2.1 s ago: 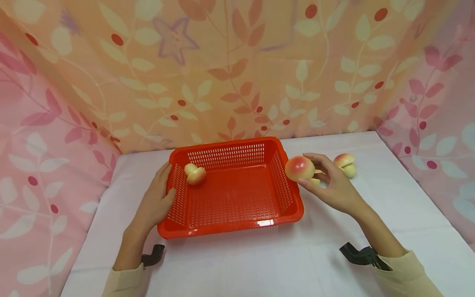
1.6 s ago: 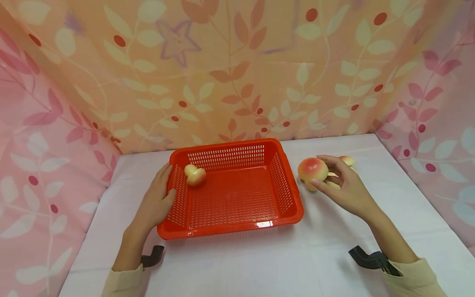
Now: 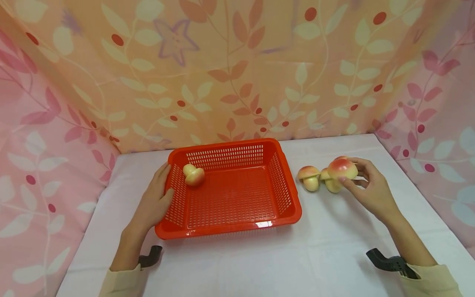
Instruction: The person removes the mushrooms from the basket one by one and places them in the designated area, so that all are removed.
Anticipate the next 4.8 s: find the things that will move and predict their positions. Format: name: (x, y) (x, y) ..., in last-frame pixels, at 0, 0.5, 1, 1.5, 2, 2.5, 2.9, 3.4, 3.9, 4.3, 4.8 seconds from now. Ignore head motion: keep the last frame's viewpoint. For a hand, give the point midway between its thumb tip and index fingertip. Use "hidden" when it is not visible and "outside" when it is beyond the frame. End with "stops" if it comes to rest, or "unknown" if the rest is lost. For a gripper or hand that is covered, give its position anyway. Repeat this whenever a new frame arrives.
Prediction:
red-capped toy mushroom: (342, 171) (355, 171) (362, 171) (366, 168) (366, 170) (367, 169) (365, 167) (365, 166) (365, 167) (364, 169) (364, 171)
right hand: (344, 171) (358, 170) (365, 169) (370, 167) stops

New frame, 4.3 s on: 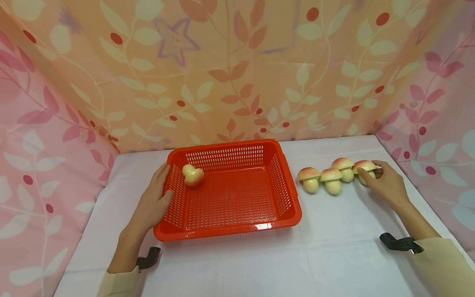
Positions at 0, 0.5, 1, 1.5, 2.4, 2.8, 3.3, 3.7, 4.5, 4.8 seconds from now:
right hand: (368, 167) (369, 169) (373, 169) (363, 162) (327, 163) (312, 162) (291, 160) (272, 163) (244, 168) (236, 167)

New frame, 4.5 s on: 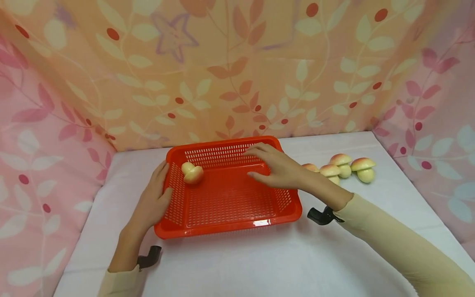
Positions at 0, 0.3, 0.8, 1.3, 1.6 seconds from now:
right hand: (245, 166) (237, 165) (232, 164) (223, 165) (218, 168)

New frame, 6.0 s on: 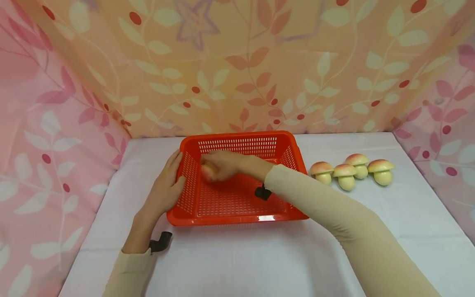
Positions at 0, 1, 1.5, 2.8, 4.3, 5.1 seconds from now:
red-capped toy mushroom: (209, 171) (217, 174) (223, 172) (244, 174) (283, 170) (301, 172)
right hand: (203, 172) (210, 175) (216, 173) (240, 177) (281, 170) (302, 170)

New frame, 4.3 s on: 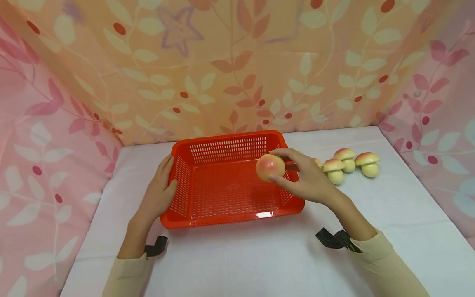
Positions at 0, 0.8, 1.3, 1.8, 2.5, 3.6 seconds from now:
red-capped toy mushroom: (270, 167) (288, 168) (298, 171) (310, 175) (326, 183) (329, 189)
right hand: (269, 167) (289, 166) (300, 169) (312, 173) (327, 180) (331, 182)

